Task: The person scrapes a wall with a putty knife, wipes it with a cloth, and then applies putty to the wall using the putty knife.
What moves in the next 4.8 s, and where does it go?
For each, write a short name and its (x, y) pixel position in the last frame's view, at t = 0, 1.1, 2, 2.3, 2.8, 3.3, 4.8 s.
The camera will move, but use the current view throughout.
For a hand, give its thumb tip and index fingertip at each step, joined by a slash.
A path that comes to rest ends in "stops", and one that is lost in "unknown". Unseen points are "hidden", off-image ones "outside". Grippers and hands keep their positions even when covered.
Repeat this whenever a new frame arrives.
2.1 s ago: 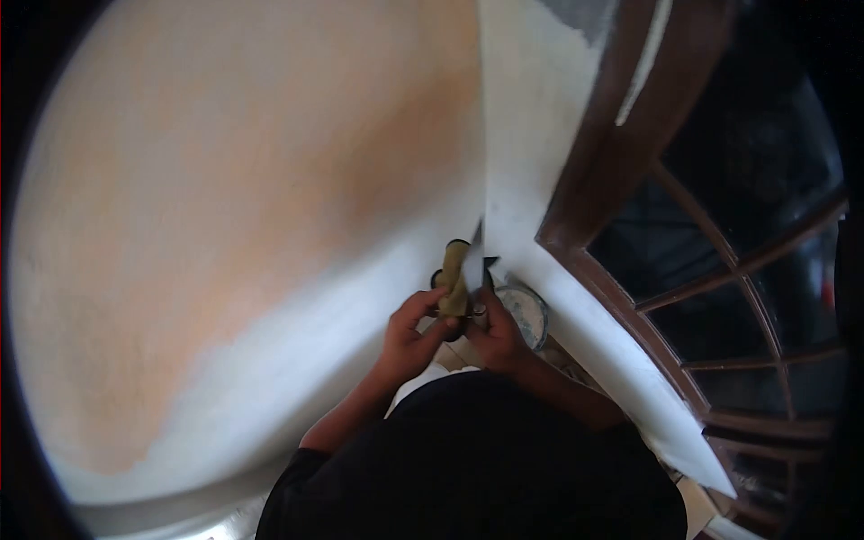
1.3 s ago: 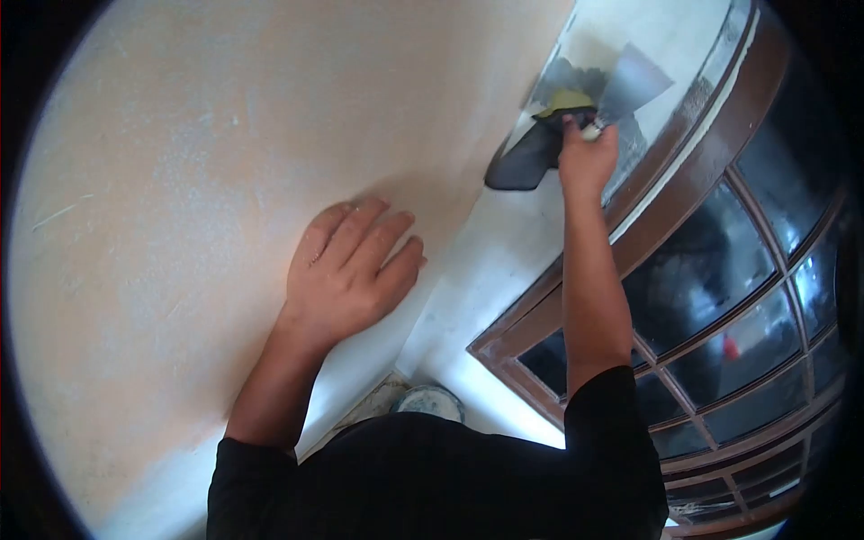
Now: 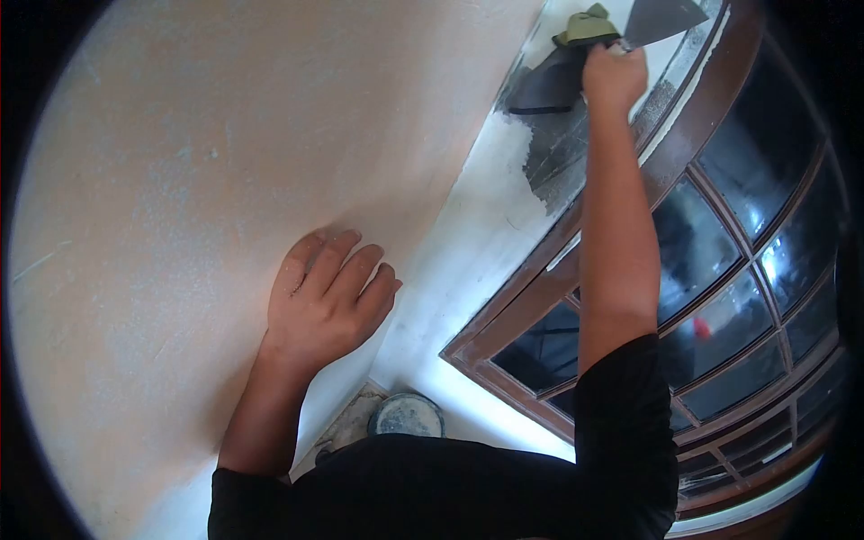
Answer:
putty knife with cream handle: (645, 30) (611, 100) (583, 198) (494, 217) (584, 139) (605, 75) (693, 17)
olive and dark gray cloth: (564, 65) (528, 126) (522, 215) (453, 250) (539, 172) (580, 121) (618, 39)
right hand: (594, 39)/(610, 46) (559, 113)/(570, 114) (549, 211)/(560, 205) (471, 240)/(478, 238) (562, 159)/(568, 154) (602, 110)/(608, 103) (660, 33)/(668, 35)

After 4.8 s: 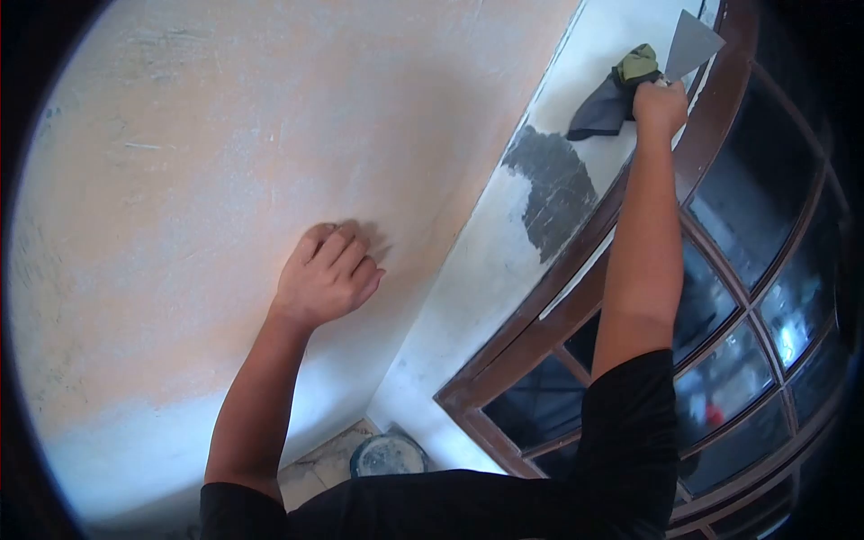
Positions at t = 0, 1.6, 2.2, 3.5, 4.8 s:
putty knife with cream handle: (680, 62) outside (221, 517) (623, 257) (623, 248)
olive and dark gray cloth: (614, 94) outside hidden hidden hidden

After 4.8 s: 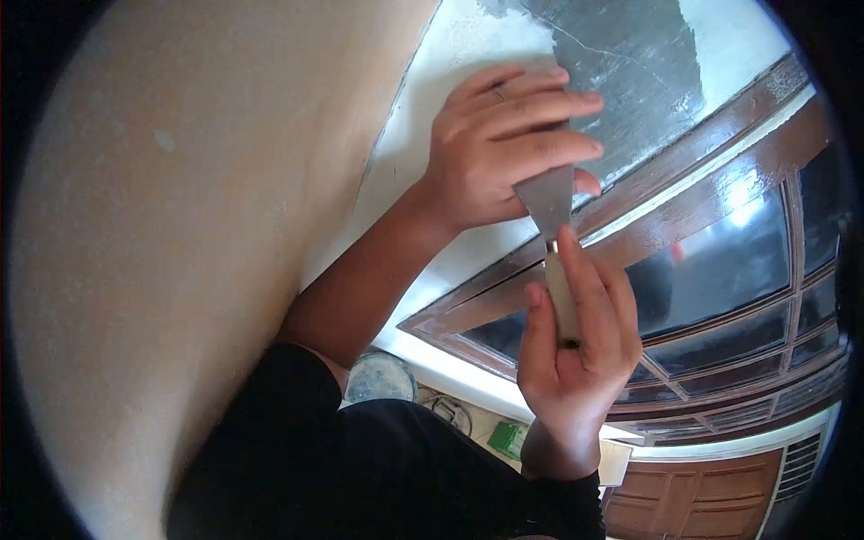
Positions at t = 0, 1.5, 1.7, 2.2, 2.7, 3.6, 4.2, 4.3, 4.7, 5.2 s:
putty knife with cream handle: (547, 205) (543, 205) (545, 202) (541, 195) (537, 192) (535, 189) (537, 193) (543, 199) (541, 188) (544, 188)
left hand: (587, 197)/(591, 150) (586, 199)/(584, 156) (586, 196)/(584, 153) (585, 187)/(584, 150) (583, 175)/(578, 139) (584, 173)/(580, 139) (587, 179)/(585, 141) (588, 182)/(586, 143) (592, 176)/(589, 140) (595, 171)/(584, 137)
right hand: (543, 291)/(565, 229) (530, 288)/(557, 220) (533, 287)/(561, 220) (529, 281)/(560, 211) (530, 280)/(551, 210) (531, 288)/(548, 216) (527, 288)/(560, 211) stops

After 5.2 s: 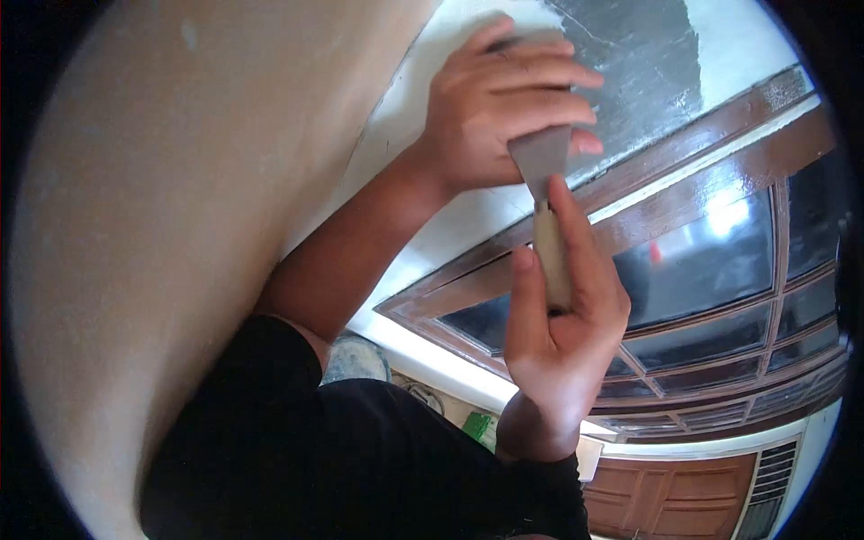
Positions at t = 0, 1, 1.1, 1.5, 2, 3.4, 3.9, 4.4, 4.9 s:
left hand: (589, 157)/(581, 123) (589, 162)/(577, 127) (588, 166)/(577, 131) (585, 170)/(581, 134) (597, 166)/(583, 132) (602, 160)/(588, 125) (605, 144)/(589, 108) (597, 148)/(576, 113) (587, 147)/(579, 116)
right hand: (536, 262)/(557, 190) (510, 274)/(538, 201) (508, 273)/(549, 207) (490, 263)/(507, 221) (525, 261)/(514, 230) (541, 257)/(531, 229) (554, 250)/(540, 220) (533, 258)/(514, 235) (530, 260)/(516, 240)

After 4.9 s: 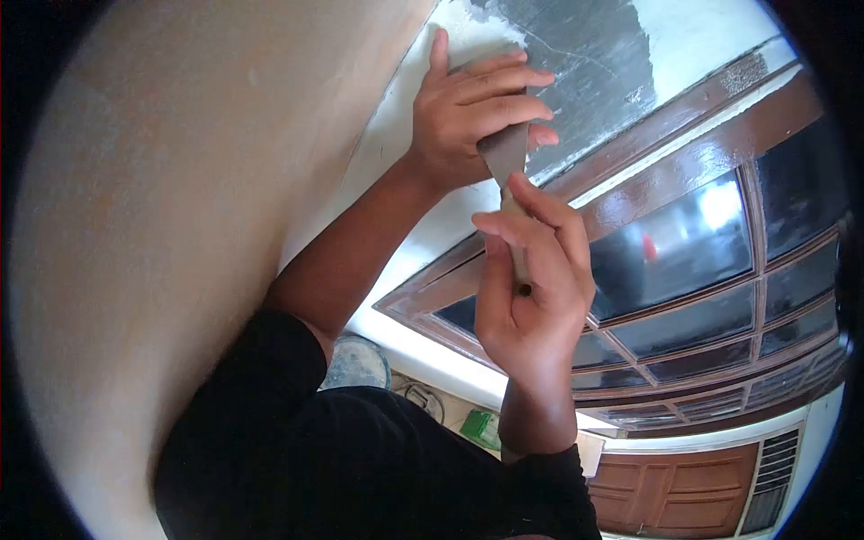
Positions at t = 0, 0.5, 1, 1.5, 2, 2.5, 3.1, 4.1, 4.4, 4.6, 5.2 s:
putty knife with cream handle: (505, 159) (509, 161) (515, 159) (509, 151) (515, 155) (453, 315) (450, 364) (457, 360) (456, 344) (436, 343) (569, 308)
left hand: (551, 146)/(542, 120) (551, 138)/(540, 119) (552, 135)/(541, 113) (538, 118)/(539, 106) (526, 105)/(533, 95) (416, 306)/(438, 279) (431, 321)/(425, 303) (363, 310)/(361, 311) (361, 313)/(361, 308) (356, 315)/(356, 303) (435, 279)/(433, 258)
right hand: (501, 242)/(485, 224) (504, 245)/(490, 226) (506, 252)/(500, 232) (497, 262)/(491, 236) (504, 263)/(506, 244) (465, 368)/(473, 338) (482, 392)/(476, 370) (481, 392)/(480, 369) (472, 385)/(477, 361) (453, 386)/(461, 358) (601, 359)/(619, 339)

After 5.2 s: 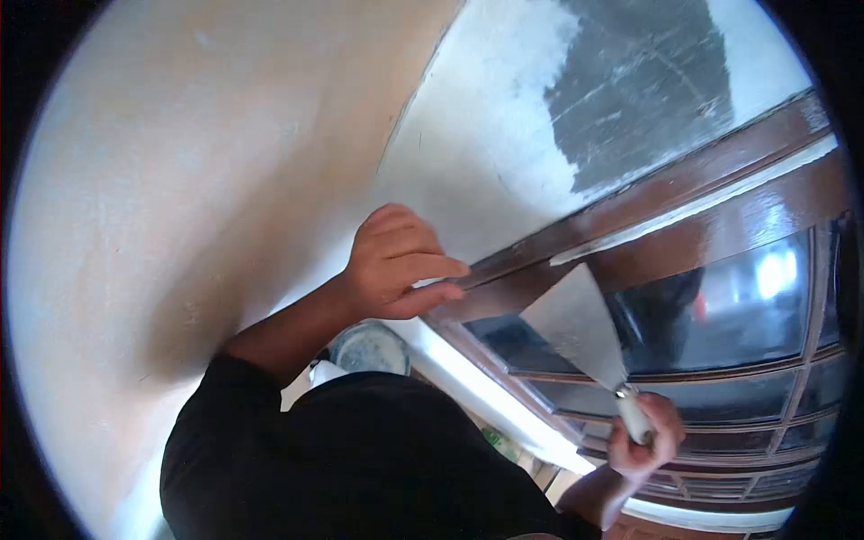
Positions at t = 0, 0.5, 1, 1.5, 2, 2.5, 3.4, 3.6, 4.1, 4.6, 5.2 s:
putty knife with cream handle: (599, 352) (647, 289) (570, 186) (562, 142) (557, 135) (563, 152) (564, 150) (571, 156) (565, 154) (563, 152) (560, 162)
left hand: (459, 285)/(461, 262) (644, 325)/(683, 329) (605, 176)/(618, 151) (610, 134)/(604, 90) (586, 106)/(588, 74) (609, 138)/(612, 103) (600, 133)/(608, 98) (606, 144)/(614, 105) (600, 137)/(605, 101) (596, 137)/(602, 101) (588, 131)/(595, 102)
right hand: (618, 417)/(643, 400) (647, 379)/(679, 357) (538, 295)/(574, 256) (520, 260)/(555, 209) (527, 247)/(543, 207) (503, 276)/(530, 242) (523, 284)/(543, 263) (528, 289)/(546, 266) (517, 283)/(535, 262) (520, 282)/(536, 266) (516, 290)/(534, 267)

